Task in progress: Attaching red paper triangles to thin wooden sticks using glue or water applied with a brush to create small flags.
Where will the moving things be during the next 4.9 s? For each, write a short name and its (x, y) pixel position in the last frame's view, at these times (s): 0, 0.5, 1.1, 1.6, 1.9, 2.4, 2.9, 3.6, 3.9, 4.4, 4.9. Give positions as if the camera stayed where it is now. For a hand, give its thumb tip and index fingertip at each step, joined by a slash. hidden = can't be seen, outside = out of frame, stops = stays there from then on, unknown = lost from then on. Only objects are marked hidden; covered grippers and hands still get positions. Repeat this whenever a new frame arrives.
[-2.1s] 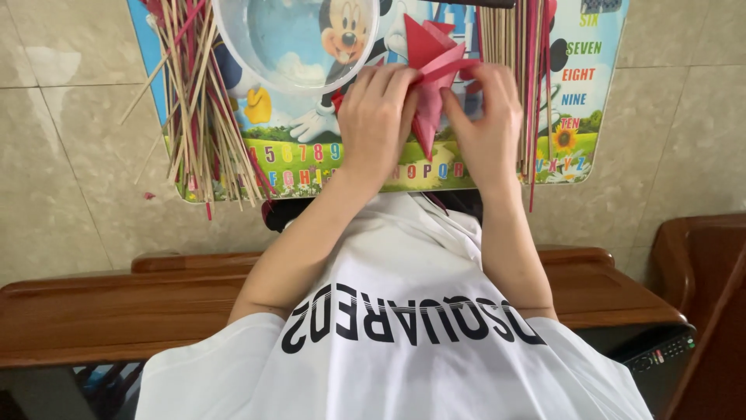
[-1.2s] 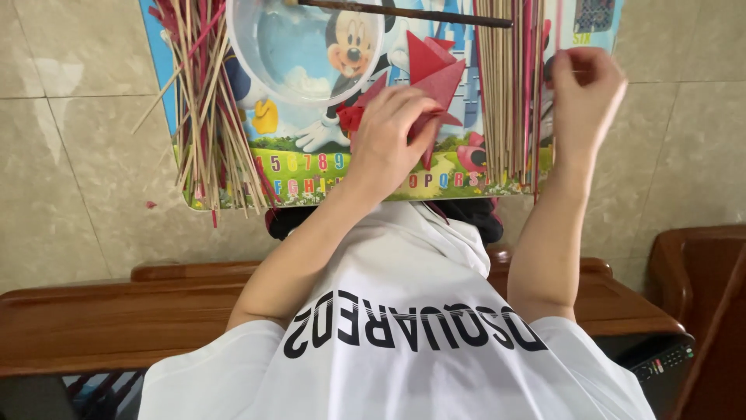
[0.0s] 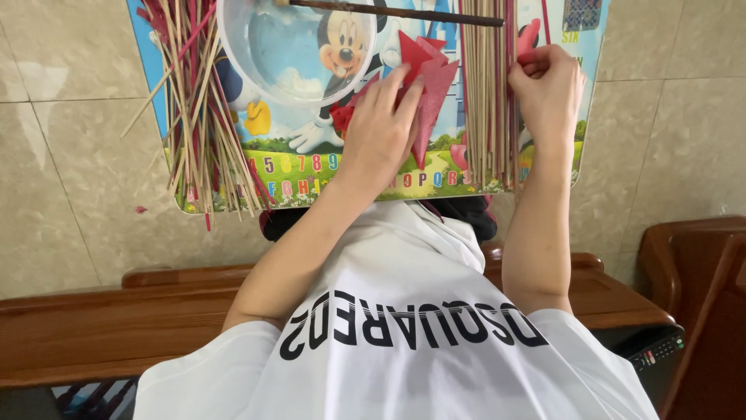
dark-handled glue brush: (390, 12) (390, 12) (390, 12) (457, 67) (467, 91) (445, 91) (467, 63) (443, 110) (473, 66) (466, 95) (483, 87)
thin wooden stick: (515, 82) (547, 36) (263, 57) (261, 67) (266, 70) (280, 78) (294, 78) (278, 78) (287, 83) stops
red paper triangle: (432, 93) (432, 92) (396, 86) stops
left hand: (409, 117)/(419, 76) (417, 103)/(412, 53) (362, 125)/(376, 101) (266, 104)/(260, 85) (272, 98)/(272, 90) (285, 99)/(285, 93) (294, 104)/(291, 97) (283, 100)/(278, 92) (287, 102)/(283, 96) (291, 104)/(285, 92) (295, 105)/(284, 88)
right hand: (519, 65)/(527, 60) (534, 65)/(534, 52) (434, 103)/(436, 64) (446, 88)/(424, 64) (473, 119)/(452, 98) (461, 132)/(437, 108) (471, 111)/(452, 79) (462, 136)/(438, 112) (470, 106)/(455, 78) (470, 111)/(461, 90) (485, 101)/(475, 90)

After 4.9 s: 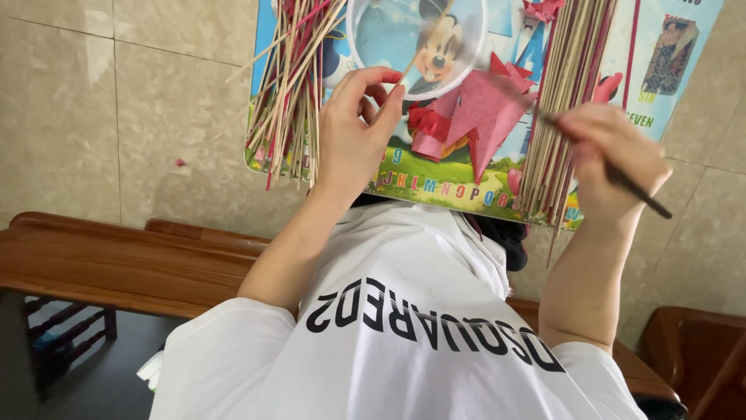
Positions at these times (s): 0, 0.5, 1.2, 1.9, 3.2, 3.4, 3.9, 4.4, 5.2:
dark-handled glue brush: (559, 126) (569, 101) (542, 134) (576, 100) (603, 83) (567, 97) (592, 81) (567, 101) (610, 60)
thin wooden stick: (404, 76) (406, 84) (401, 86) (406, 85) (403, 89) (403, 86) (407, 83) (410, 60) (430, 56)
left hand: (401, 94)/(396, 77) (404, 96)/(400, 78) (401, 97)/(396, 79) (401, 102)/(399, 87) (400, 102)/(396, 88) (400, 100)/(396, 87) (400, 101)/(399, 89) (400, 82)/(405, 67) (414, 87)/(425, 53)
right hand: (577, 134)/(571, 122) (584, 134)/(578, 118) (601, 153)/(576, 137) (625, 142)/(614, 112) (619, 139)/(619, 110) (618, 144)/(617, 114) (610, 138)/(613, 112) (568, 125)/(568, 107) (598, 102)/(602, 85)

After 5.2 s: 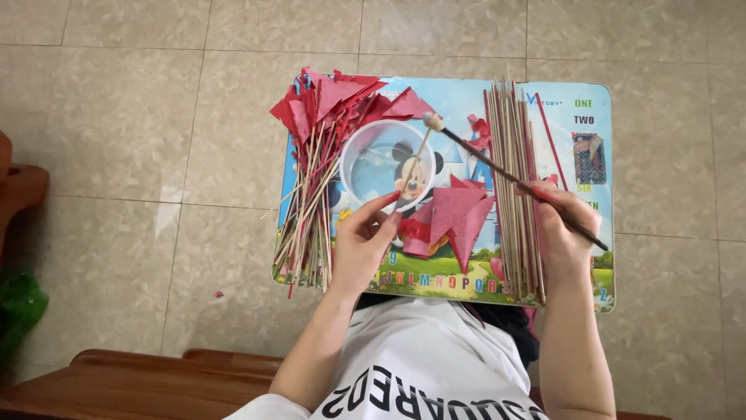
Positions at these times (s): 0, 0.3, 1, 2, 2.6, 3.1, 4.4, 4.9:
dark-handled glue brush: (516, 182) (494, 213) (441, 172) (427, 150) stops
thin wooden stick: (402, 196) (394, 200) (385, 207) (627, 253) (601, 227) (564, 214) (535, 205) (537, 213)
red paper triangle: (455, 210) (455, 210) (455, 210) (489, 219) (541, 209) (528, 197) (473, 159) (488, 159)
left hand: (395, 217)/(399, 195) (390, 212)/(398, 194) (382, 223)/(383, 213) (479, 238)/(494, 197) (473, 240)/(481, 214) (541, 224)/(535, 203) (504, 166)/(506, 150) (525, 176)/(527, 168)
right hand: (540, 207)/(537, 196) (522, 229)/(516, 220) (477, 191)/(479, 171) (633, 256)/(612, 253) (570, 230)/(577, 238) (551, 215)/(548, 221) (545, 217)/(538, 208) (543, 221)/(537, 208)

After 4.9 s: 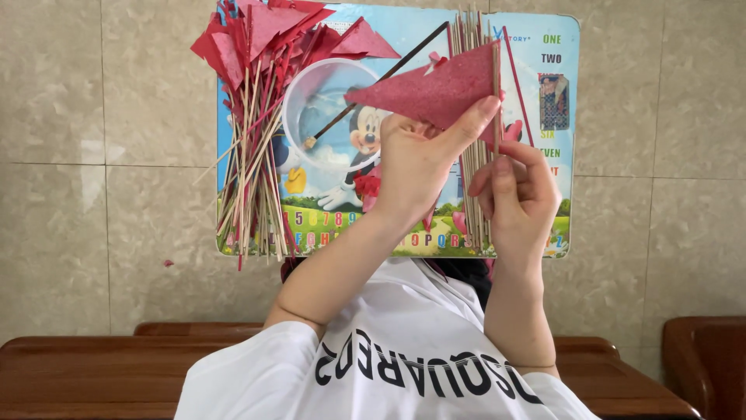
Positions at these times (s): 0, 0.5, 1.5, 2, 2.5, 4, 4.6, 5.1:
thin wooden stick: (497, 152) (494, 149) (494, 133) (488, 128) (476, 141) (482, 128) (480, 119) (481, 120)
red paper triangle: (443, 90) (433, 87) (440, 72) (431, 76) (414, 90) (422, 99) (417, 107) (419, 111)
left hand: (485, 110)/(488, 99) (481, 107)/(482, 91) (481, 96)/(487, 101) (488, 92)/(488, 106) (466, 82)/(469, 67) (471, 91)/(473, 80) (460, 93)/(459, 78) (462, 97)/(462, 88)
right hand: (503, 160)/(497, 146) (498, 161)/(497, 137) (495, 167)/(492, 121) (487, 164)/(485, 119) (478, 173)/(475, 136) (496, 123)/(488, 119) (487, 117)/(487, 112) (488, 118)/(489, 115)

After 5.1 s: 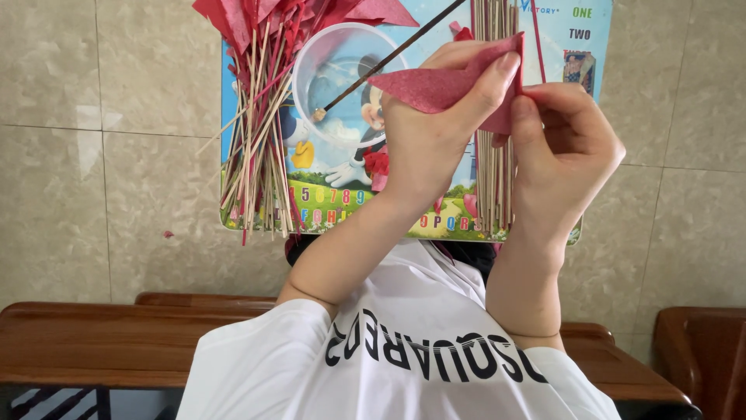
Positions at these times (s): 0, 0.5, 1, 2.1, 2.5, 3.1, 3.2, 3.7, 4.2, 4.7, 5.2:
thin wooden stick: (519, 99) (523, 103) (733, 231) (595, 171) (587, 162) (596, 159) (586, 157) (618, 157) (620, 154) (610, 155) (608, 151)
red paper triangle: (455, 84) (459, 92) (523, 140) (553, 163) (541, 161) (539, 161) (540, 154) (515, 156) (544, 145) (568, 140) (570, 138)
left hand: (504, 71)/(504, 62) (503, 75)/(505, 65) (504, 135)/(524, 98) (492, 161)/(505, 146) (532, 171)/(531, 146) (538, 170)/(522, 152) (542, 165)/(525, 145) (509, 140)/(509, 126) (525, 167)/(543, 113) (519, 151)/(532, 119) (505, 162)/(534, 121)
right hand: (524, 97)/(526, 94) (526, 106)/(534, 98) (543, 120)/(550, 103) (582, 167)/(585, 148) (566, 156)/(581, 139) (562, 162)/(584, 146) (566, 157)/(580, 144) (574, 147)/(589, 134) (589, 148)/(604, 137) (595, 159)/(602, 148) (600, 155)/(605, 146)

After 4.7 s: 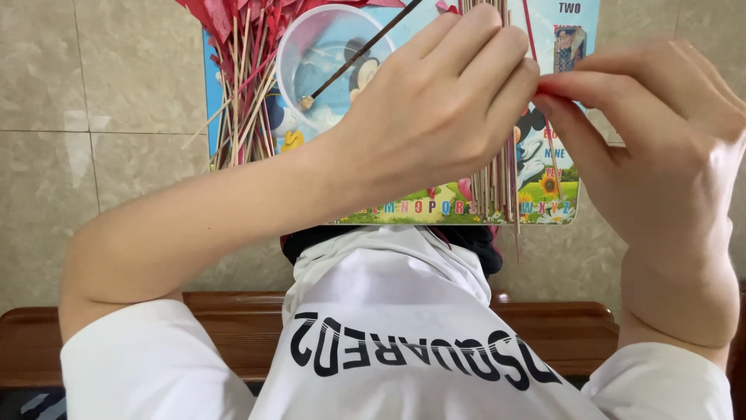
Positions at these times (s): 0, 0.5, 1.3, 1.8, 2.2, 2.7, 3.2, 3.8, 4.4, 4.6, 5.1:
thin wooden stick: (579, 103) (578, 99) outside (629, 119) (638, 119) (648, 106) (653, 100) (674, 114) (690, 103) (703, 102) (725, 102)
red paper triangle: (537, 91) (540, 90) (547, 88) (531, 98) (521, 97) (497, 95) (509, 77) (508, 80) (495, 64) (510, 40) (539, 35)
left hand: (489, 105)/(497, 67) (476, 118)/(500, 69) (503, 111)/(514, 92) (499, 112)/(517, 79) (494, 115)/(499, 84) (478, 91)/(511, 55) (487, 76)/(495, 47) (488, 72)/(490, 45) (478, 48)/(483, 21) outside/(466, 3) (513, 23)/outside
right hand: (569, 115)/(573, 99) (573, 110)/(576, 98) (556, 106)/(567, 96) (553, 110)/(567, 96) (555, 112)/(570, 95) (583, 100)/(594, 84) (587, 92)/(599, 79) (591, 91)/(602, 69) (612, 76)/(619, 58) (634, 69)/(649, 48) (652, 67)/(665, 46)

